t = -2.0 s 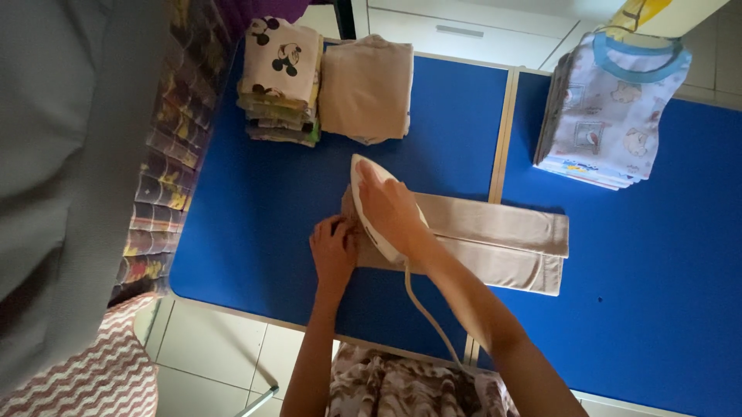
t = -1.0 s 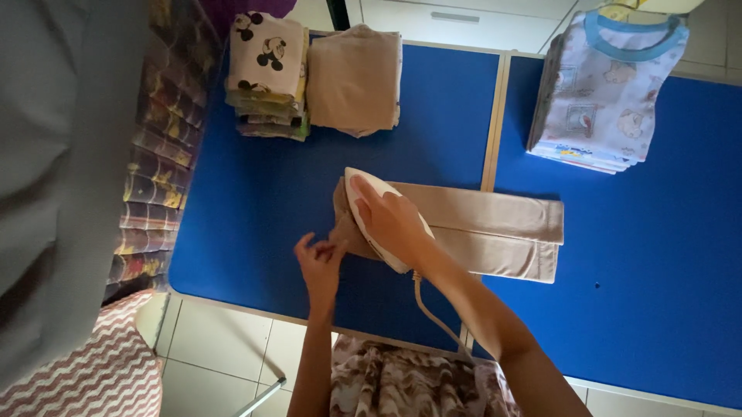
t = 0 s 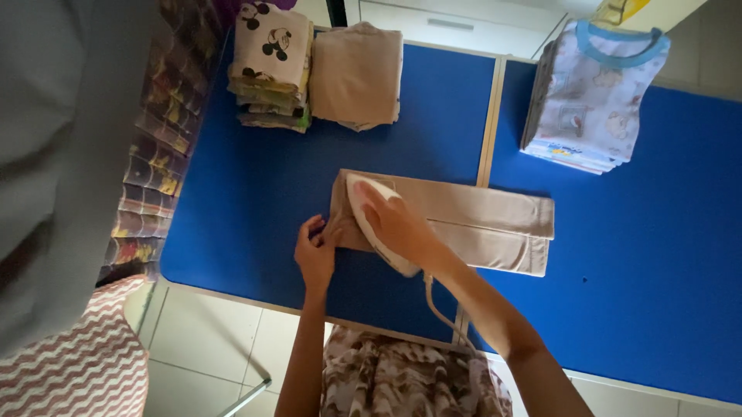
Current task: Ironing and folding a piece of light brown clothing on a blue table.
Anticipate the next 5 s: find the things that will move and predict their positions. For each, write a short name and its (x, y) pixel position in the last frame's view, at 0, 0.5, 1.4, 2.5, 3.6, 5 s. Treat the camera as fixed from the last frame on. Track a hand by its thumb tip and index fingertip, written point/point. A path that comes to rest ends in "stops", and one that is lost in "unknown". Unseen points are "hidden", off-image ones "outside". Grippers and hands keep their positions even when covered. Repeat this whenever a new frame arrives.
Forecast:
white and pink iron: (385, 224) (421, 234) (427, 245) (507, 265) (484, 208) (612, 261)
left hand: (335, 230)/(319, 217) (339, 229)/(327, 215) (322, 230)/(320, 216) (380, 200)/(372, 173) stops
right hand: (363, 204)/(358, 179) (414, 255)/(408, 222) (408, 254)/(414, 234) (498, 271)/(483, 258) (462, 184)/(474, 193) (634, 226)/(640, 235)

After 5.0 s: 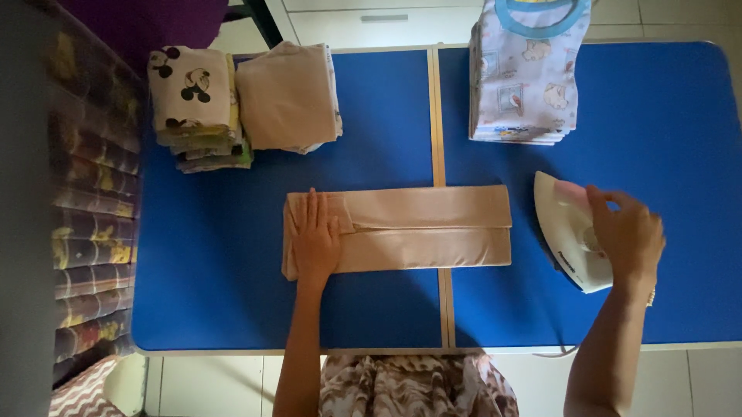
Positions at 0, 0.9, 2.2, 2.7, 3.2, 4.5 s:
white and pink iron: (577, 233) (582, 236) (582, 236) (582, 236) (582, 236) (499, 219)
light brown shirt: (398, 229) (395, 232) (398, 233) (395, 233) (395, 232) (370, 198)
left hand: (334, 219)/(320, 193) (360, 232)/(321, 193) (392, 232)/(396, 236) (377, 244)/(359, 223) (374, 242)/(352, 215) (357, 199)/(340, 174)
right hand: (591, 193)/(600, 199) (486, 226)/(514, 203) (414, 232)/(422, 196) (415, 240)/(421, 211) (411, 236)/(437, 197) (506, 214)/(509, 172)

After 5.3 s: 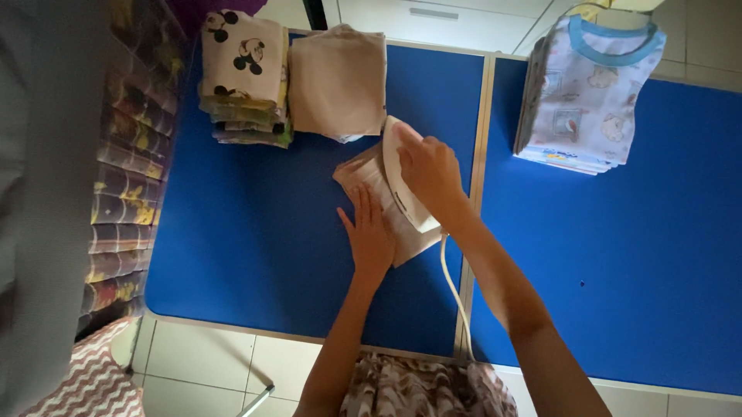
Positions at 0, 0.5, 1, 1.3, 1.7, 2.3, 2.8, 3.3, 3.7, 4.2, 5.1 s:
white and pink iron: (413, 176) (429, 233) (412, 177) (438, 222) (478, 234) (421, 217) (409, 181) (410, 180) (439, 206) (496, 226) (467, 228)
light brown shirt: (388, 203) (391, 198) (385, 201) (391, 199) (393, 197) (386, 195) (384, 202) (384, 203) (389, 198) (377, 200) (416, 222)
left hand: (388, 220)/(371, 191) (386, 218)/(369, 189) (389, 217)/(368, 188) (385, 213)/(366, 188) (385, 211)/(367, 186) (387, 216)/(366, 187) (386, 211)/(364, 188) (368, 170)/(357, 159) (365, 170)/(354, 165) (332, 197)/(319, 204) (389, 222)/(385, 223)
right hand: (402, 148)/(398, 127) (418, 220)/(413, 192) (400, 149)/(398, 127) (431, 204)/(429, 179) (481, 212)/(482, 184) (412, 196)/(406, 173) (395, 153)/(393, 131) (393, 154)/(391, 131) (421, 180)/(415, 155) (483, 207)/(476, 179) (474, 222)/(490, 182)

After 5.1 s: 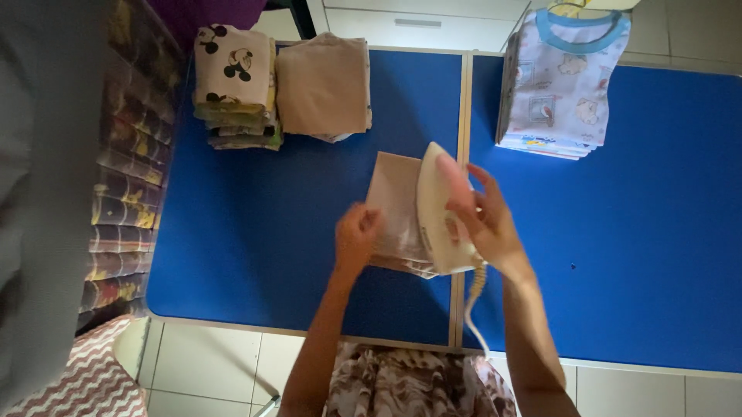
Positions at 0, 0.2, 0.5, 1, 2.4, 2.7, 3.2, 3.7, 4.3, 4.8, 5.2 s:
white and pink iron: (448, 211) (416, 215) (417, 214) (422, 206) (422, 200) (421, 184) (442, 217) (487, 226) (412, 211) (413, 188) (418, 249)
left hand: (379, 216)/(376, 217) (369, 199)/(373, 179) (374, 201)/(376, 180) stops
right hand: (455, 205)/(468, 166) (417, 202)/(423, 172) (418, 194)/(431, 173) (430, 197)/(431, 167) (427, 175)/(439, 157) (423, 155)/(433, 137) (447, 193)/(453, 172) (495, 208)/(498, 181) (413, 187)/(419, 167) (414, 161)/(420, 140) (419, 240)/(423, 209)

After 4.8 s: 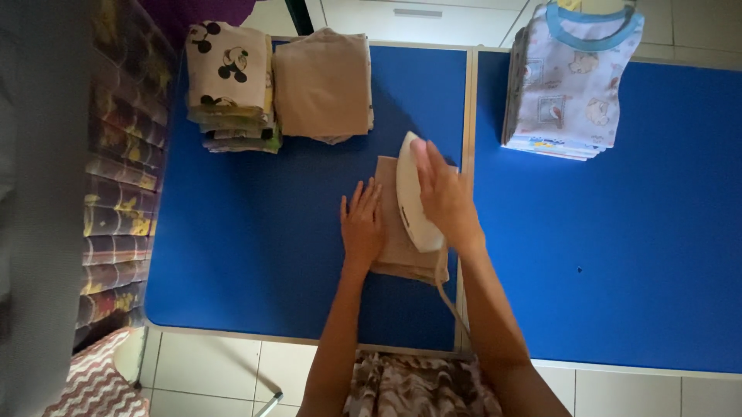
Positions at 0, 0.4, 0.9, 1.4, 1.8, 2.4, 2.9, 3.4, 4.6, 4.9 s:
white and pink iron: (421, 192) (427, 256) (456, 218) (508, 244) (517, 246) (520, 244) (468, 235) (454, 183) (449, 191) (445, 230)
light brown shirt: (410, 219) (415, 216) (411, 219) (407, 215) (415, 179) (429, 158) (427, 190) (422, 189) stops
left hand: (379, 203)/(380, 184) (380, 204)/(380, 183) (381, 199)/(378, 183) (416, 163)/(423, 143) (415, 132)/(411, 127) (425, 201)/(431, 189) (411, 210)/(414, 192) (412, 214)/(408, 182) stops
right hand: (422, 164)/(428, 143) (429, 248)/(431, 215) (459, 191)/(461, 169) (517, 240)/(532, 203) (533, 239)/(542, 211) (535, 238)/(547, 211) (477, 230)/(487, 201) (463, 156)/(476, 137) (450, 178)/(458, 145) (445, 219)/(454, 192)

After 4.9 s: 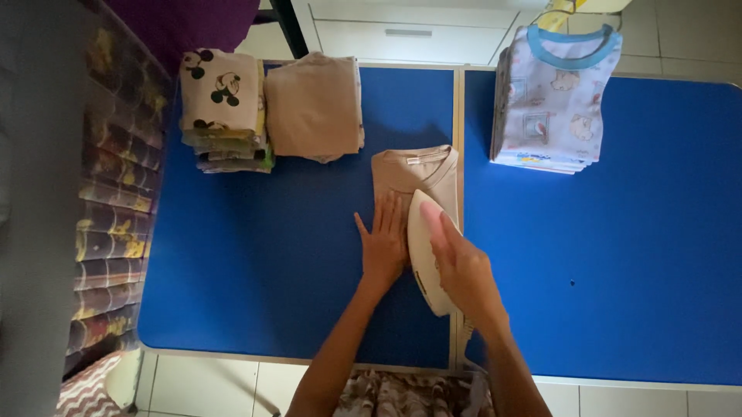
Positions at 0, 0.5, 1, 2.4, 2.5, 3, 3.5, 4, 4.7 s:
white and pink iron: (436, 251) (437, 185) (437, 246) (469, 246) (471, 247) (404, 222) (393, 206) (416, 257) (394, 211)
left hand: (406, 229)/(397, 198) (408, 229)/(398, 197) (406, 227)/(398, 198) (400, 229)/(394, 204) (397, 239)/(392, 216) (389, 274)/(387, 270) (385, 272)/(383, 264) (387, 273)/(384, 269) (385, 268)/(379, 260)
right hand: (436, 240)/(444, 213) (438, 152)/(447, 136) (441, 231)/(447, 204) (480, 231)/(490, 203) (472, 225)/(480, 203) (387, 206)/(391, 178) (371, 185)/(375, 156) (403, 247)/(391, 213) (372, 187)/(371, 161)

